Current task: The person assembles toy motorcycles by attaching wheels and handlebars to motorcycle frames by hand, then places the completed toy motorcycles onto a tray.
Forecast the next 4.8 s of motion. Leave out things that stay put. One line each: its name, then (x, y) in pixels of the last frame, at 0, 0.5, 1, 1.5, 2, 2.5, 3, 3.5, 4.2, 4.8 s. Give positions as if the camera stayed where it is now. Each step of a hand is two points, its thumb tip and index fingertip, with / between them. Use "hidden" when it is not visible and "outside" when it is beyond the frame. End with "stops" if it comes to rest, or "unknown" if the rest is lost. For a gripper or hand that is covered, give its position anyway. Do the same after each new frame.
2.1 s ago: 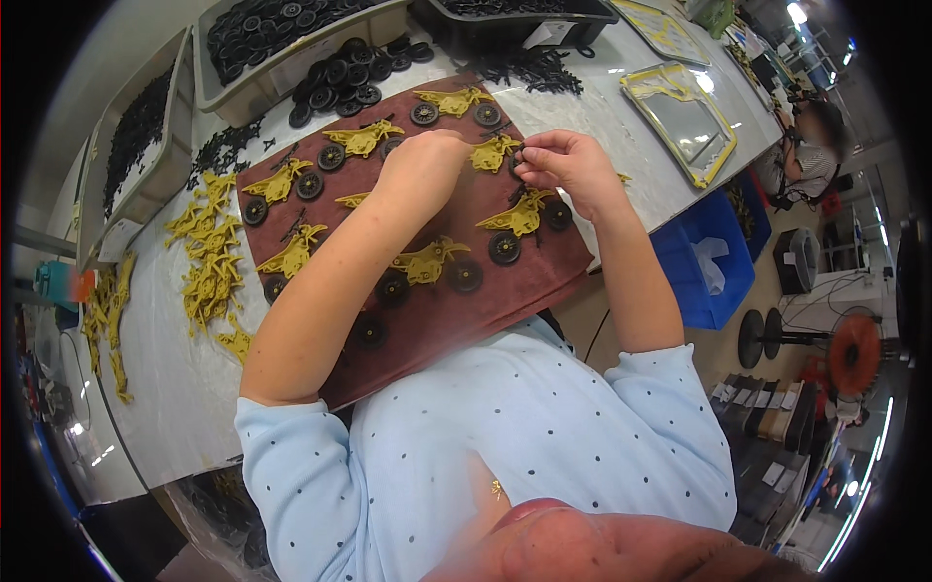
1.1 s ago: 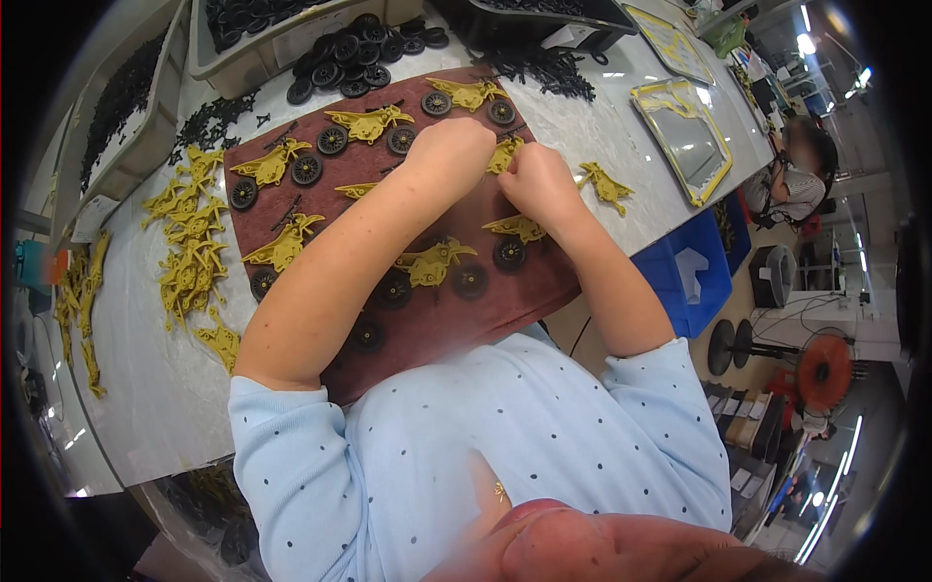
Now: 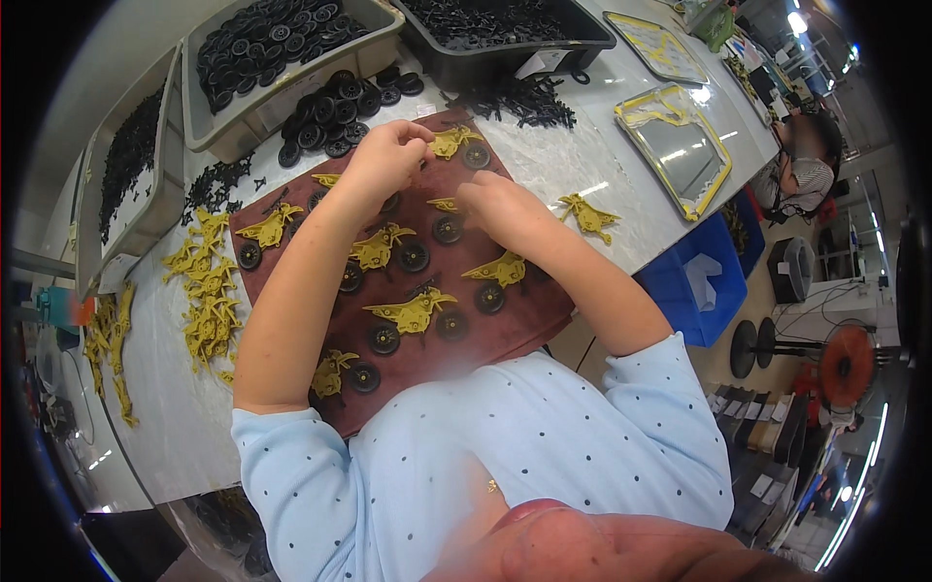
left hand: (414, 147)/(431, 146) (410, 149)/(428, 137) (431, 146)/(426, 140) (434, 138)/(425, 149) (399, 114)/(416, 95) (332, 106)/(358, 131) (330, 178)/(333, 161) (347, 173)/(344, 160) (360, 170)/(362, 163) (300, 122)/(316, 134)
right hand: (473, 220)/(466, 206) (462, 183)/(461, 173) (462, 151)/(467, 159) (441, 145)/(462, 144) (457, 147)/(477, 155) (343, 170)/(342, 151) (349, 181)/(346, 174) (376, 183)/(384, 181) (374, 193)/(383, 185) (317, 151)/(314, 133)

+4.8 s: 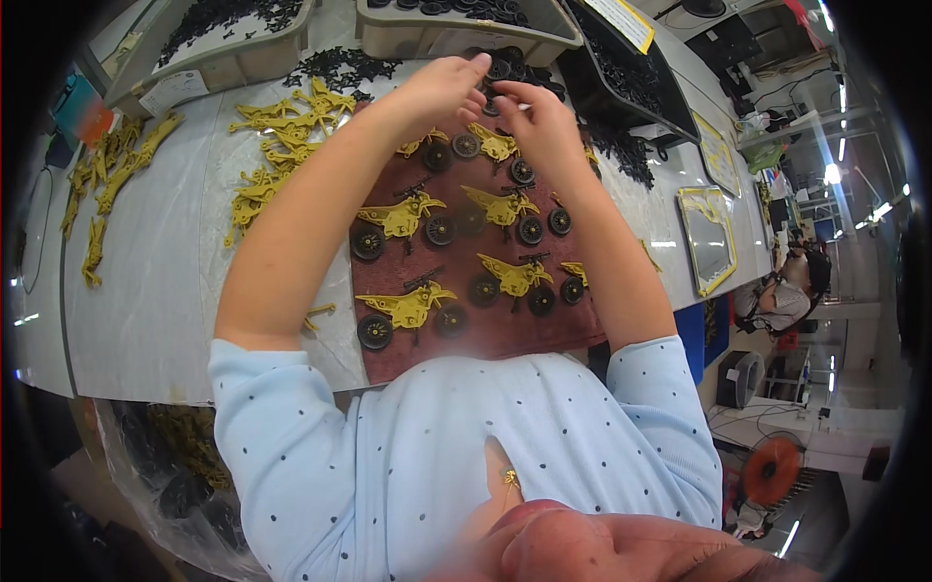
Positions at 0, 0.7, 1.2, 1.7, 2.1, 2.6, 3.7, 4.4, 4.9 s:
yellow motorcycle frame half: (302, 296) (302, 296) (302, 296) (302, 296) (302, 296) (302, 296) (302, 296) (271, 283) (461, 249)
small black handlebar: (488, 90) (423, 110) (410, 112) (420, 122) hidden hidden (432, 116) stops
left hand: (490, 67)/(479, 84) (414, 113)/(414, 111) (402, 110)/(408, 119) (359, 159)/(391, 137) (362, 163)/(401, 137) (358, 158)/(398, 138) (286, 200)/(309, 165) (263, 318)/(247, 277) (377, 287)/(395, 243)
right hand: (498, 99)/(499, 84) (428, 113)/(426, 120) (424, 109)/(418, 95) (420, 152)/(427, 153) (419, 154)/(427, 152) (416, 141)/(410, 155) (789, 302)/(783, 291) (708, 322)/(708, 293) (700, 309)/(715, 287)

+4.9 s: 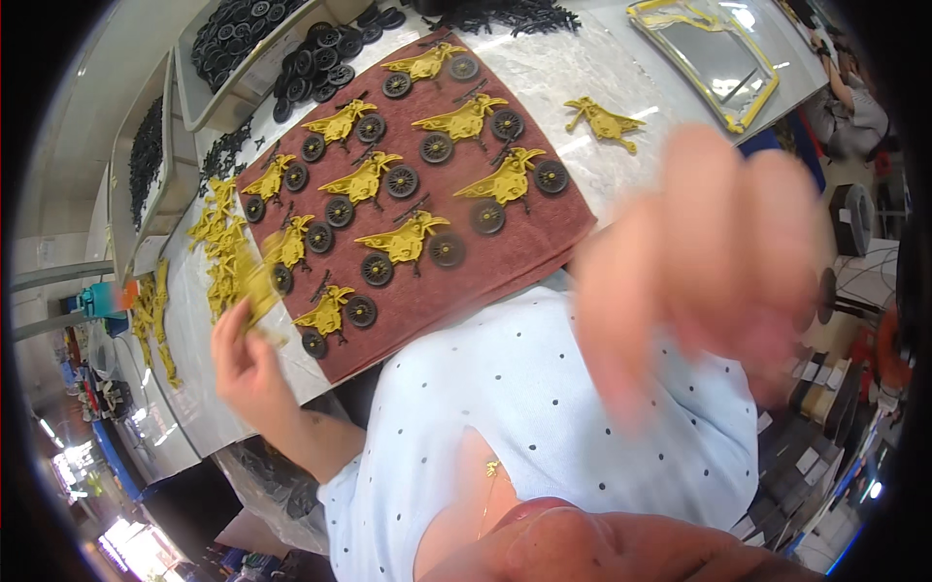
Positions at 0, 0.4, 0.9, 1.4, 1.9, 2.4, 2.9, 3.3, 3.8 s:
yellow motorcycle frame half: (259, 291) (502, 200) (522, 180) (502, 171) (507, 173) (504, 173) (505, 174) (507, 178) (498, 181)
left hand: (256, 334)/(246, 302) (519, 230)/(497, 171) (503, 225)/(504, 166) (490, 202)/(484, 156) (490, 210)/(485, 173) (494, 209)/(485, 175) (501, 213)/(488, 176) (495, 207)/(483, 181) (493, 205)/(482, 170)
right hand: (581, 190)/(562, 137) (507, 225)/(503, 198) (534, 206)/(520, 132) (524, 176)/(511, 136) (529, 181)/(521, 147) (526, 177)/(515, 145) (519, 182)/(516, 147) (530, 193)/(515, 151) (517, 172)/(499, 157)

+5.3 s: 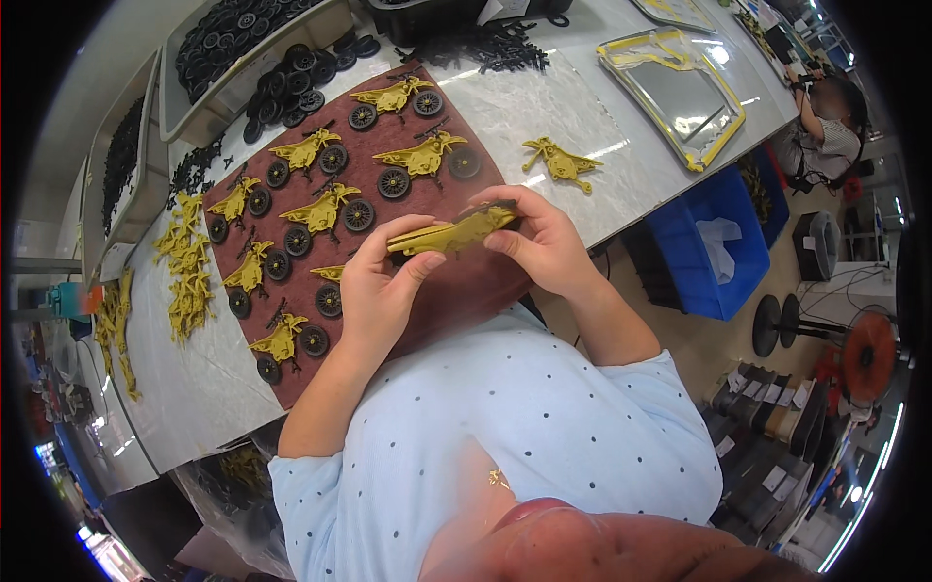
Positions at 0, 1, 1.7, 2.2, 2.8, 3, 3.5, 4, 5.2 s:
yellow toy motorcycle with black wheels: (454, 233) (461, 243) (472, 261) (541, 147) (583, 121) stops
yellow toy motorcycle with black wheels: (332, 279) (332, 279) (332, 279) (332, 279) (332, 279) (332, 279) (357, 284) (367, 276) (356, 276)
yellow motorcycle frame half: (562, 163) (562, 163) (562, 163) (553, 155) (545, 147) (551, 150) (373, 273) (382, 268) (368, 270)
left hand: (442, 256)/(428, 216) (454, 285)/(445, 227) (442, 293)/(454, 255) (433, 270)/(436, 225) (299, 275)/(292, 252) (296, 284)/(290, 264) (348, 312)/(342, 270) (352, 297)/(350, 265) (359, 289)/(355, 254)
right hand: (483, 241)/(471, 201) (487, 226)/(466, 218) (504, 218)/(458, 222) (577, 147)/(571, 121) (540, 143)/(558, 123) (537, 151)/(545, 137) (391, 263)/(380, 239) (390, 275)/(383, 239) (383, 274)/(366, 255)

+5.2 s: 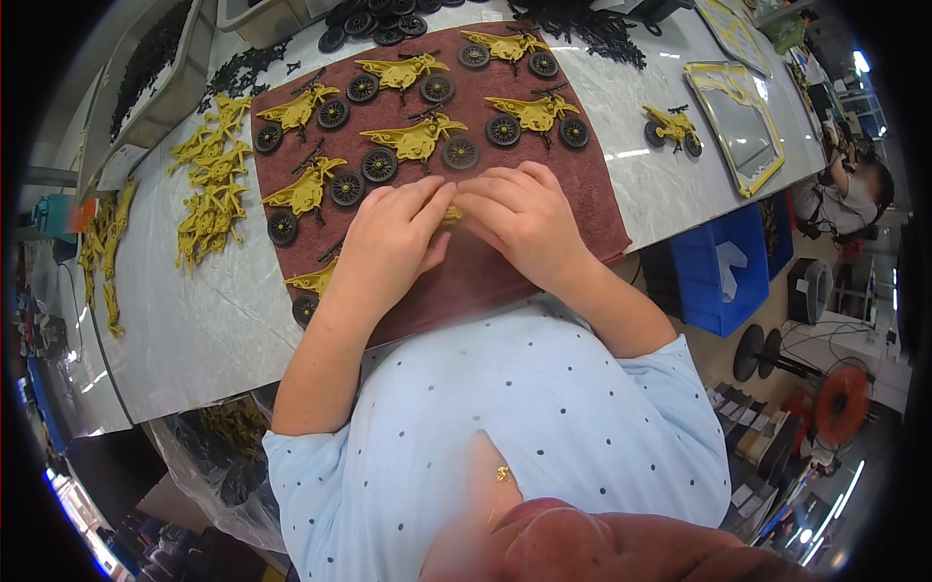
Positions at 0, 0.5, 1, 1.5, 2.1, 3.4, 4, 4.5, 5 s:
yellow toy motorcycle with black wheels: (451, 217) (447, 208) (451, 213) (492, 203) (472, 226) (495, 233) (501, 228) (591, 183) (661, 149)
left hand: (440, 233)/(449, 193) (432, 221)/(442, 188) (438, 224)/(443, 201) (457, 242)/(468, 211) (459, 242)/(445, 211) (442, 194)/(479, 215) (471, 250)/(470, 214) (431, 236)/(437, 200) (213, 230)/(206, 214)
right hand: (473, 222)/(464, 197) (469, 214)/(461, 190) (472, 224)/(462, 201) (506, 205)/(483, 183) (493, 233)/(484, 197) (523, 193)/(526, 241) (531, 243)/(521, 207) (628, 183)/(620, 165) (686, 148)/(700, 143)

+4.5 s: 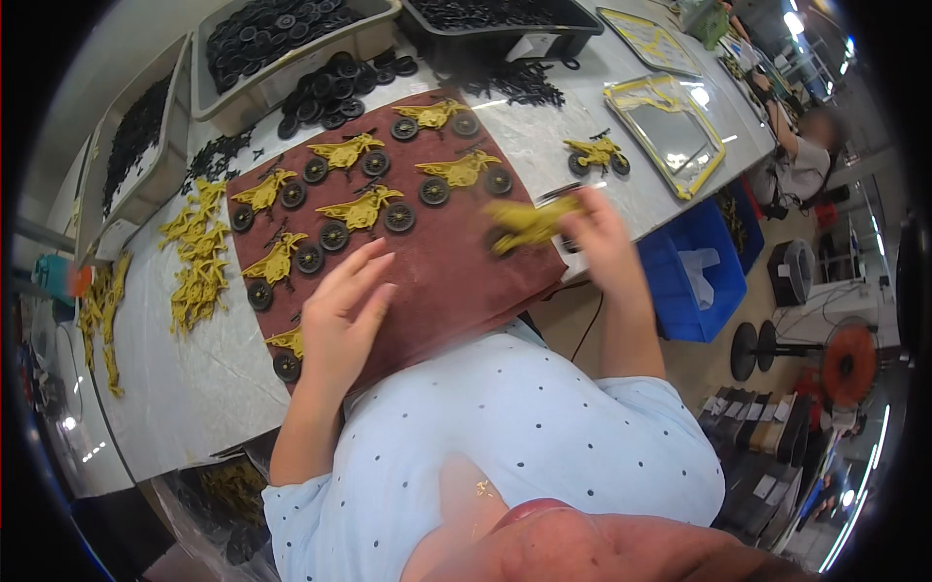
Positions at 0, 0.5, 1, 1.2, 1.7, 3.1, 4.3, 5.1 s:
yellow toy motorcycle with black wheels: (532, 224) (607, 180) (589, 183) (595, 189) stops
yellow toy motorcycle with black wheels: (288, 346) (288, 346) (288, 346) (288, 346) (307, 337) (305, 339) (343, 332) (407, 303)
yellow motorcycle frame half: hidden hidden (200, 265) (197, 278) (311, 326) (312, 334) (351, 327) hidden
left hand: (386, 287)/(388, 256) (207, 292)/(200, 276) (209, 275)/(197, 256) (209, 275)/(194, 255) (302, 351)/(286, 316) (311, 346)/(294, 317) (347, 347)/(334, 334) (396, 324)/(384, 294)
right hand: (561, 218)/(554, 202) (626, 174)/(639, 166) (562, 165)/(564, 147) (439, 205)/(432, 187) (330, 318)/(325, 301) (341, 333)/(307, 320) (375, 352)/(350, 292) (425, 304)/(409, 280)

